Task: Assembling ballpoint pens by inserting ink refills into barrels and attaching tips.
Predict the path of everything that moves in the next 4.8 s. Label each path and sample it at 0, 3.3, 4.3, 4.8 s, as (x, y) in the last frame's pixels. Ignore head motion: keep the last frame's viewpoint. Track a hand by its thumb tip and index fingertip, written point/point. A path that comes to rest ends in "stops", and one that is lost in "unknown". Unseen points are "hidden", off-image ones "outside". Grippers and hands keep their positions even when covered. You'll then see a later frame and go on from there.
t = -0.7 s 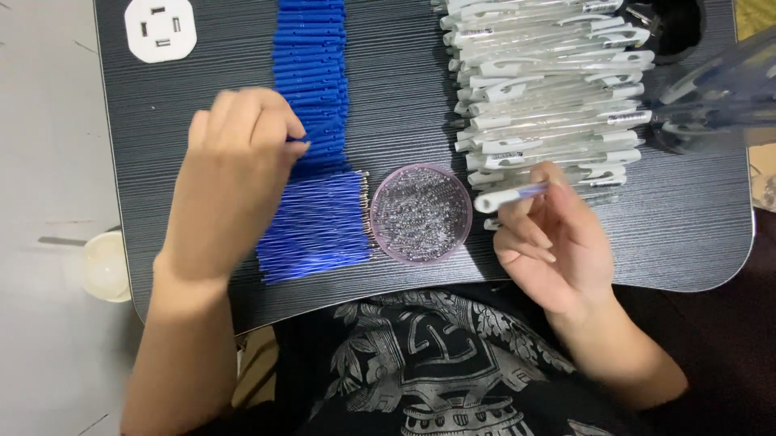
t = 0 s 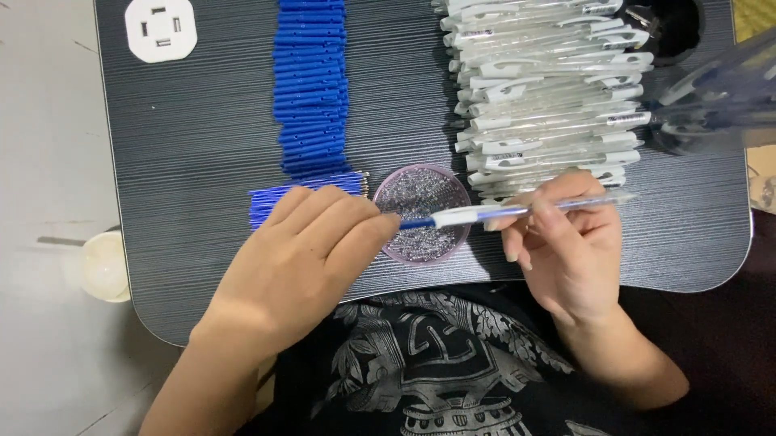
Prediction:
clear pen barrel with white clip: hidden (546, 215) (505, 235) (512, 263)
left hand: (368, 236)/(389, 224) (321, 330)/(409, 280) (438, 241)/(433, 250) (465, 296)/(452, 261)
right hand: (538, 205)/(530, 217) (568, 231)/(567, 212) (512, 230)/(504, 220) (514, 265)/(504, 245)

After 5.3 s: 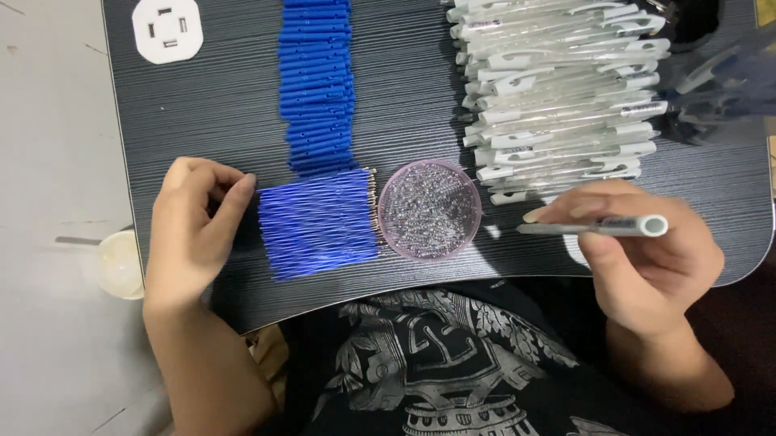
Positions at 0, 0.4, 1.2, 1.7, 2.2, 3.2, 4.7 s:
clear pen barrel with white clip: (592, 226) (590, 225) (491, 221) (491, 220) (486, 225) (513, 237) (494, 237)
thin blue ink refill: hidden hidden (372, 216) (370, 217) (383, 222) (514, 236) hidden
left hand: (248, 180)/(249, 191) (263, 184)/(256, 201) (306, 203)/(292, 222) (309, 207)/(294, 226) (316, 210)/(300, 229) (320, 173)/(313, 156) (411, 239)/(424, 232)
right hand: (590, 237)/(587, 215) (586, 235)/(584, 211) (490, 234)/(483, 200) (490, 233)/(482, 202) (487, 238)/(476, 208) (523, 244)/(517, 230) (496, 254)/(473, 223)

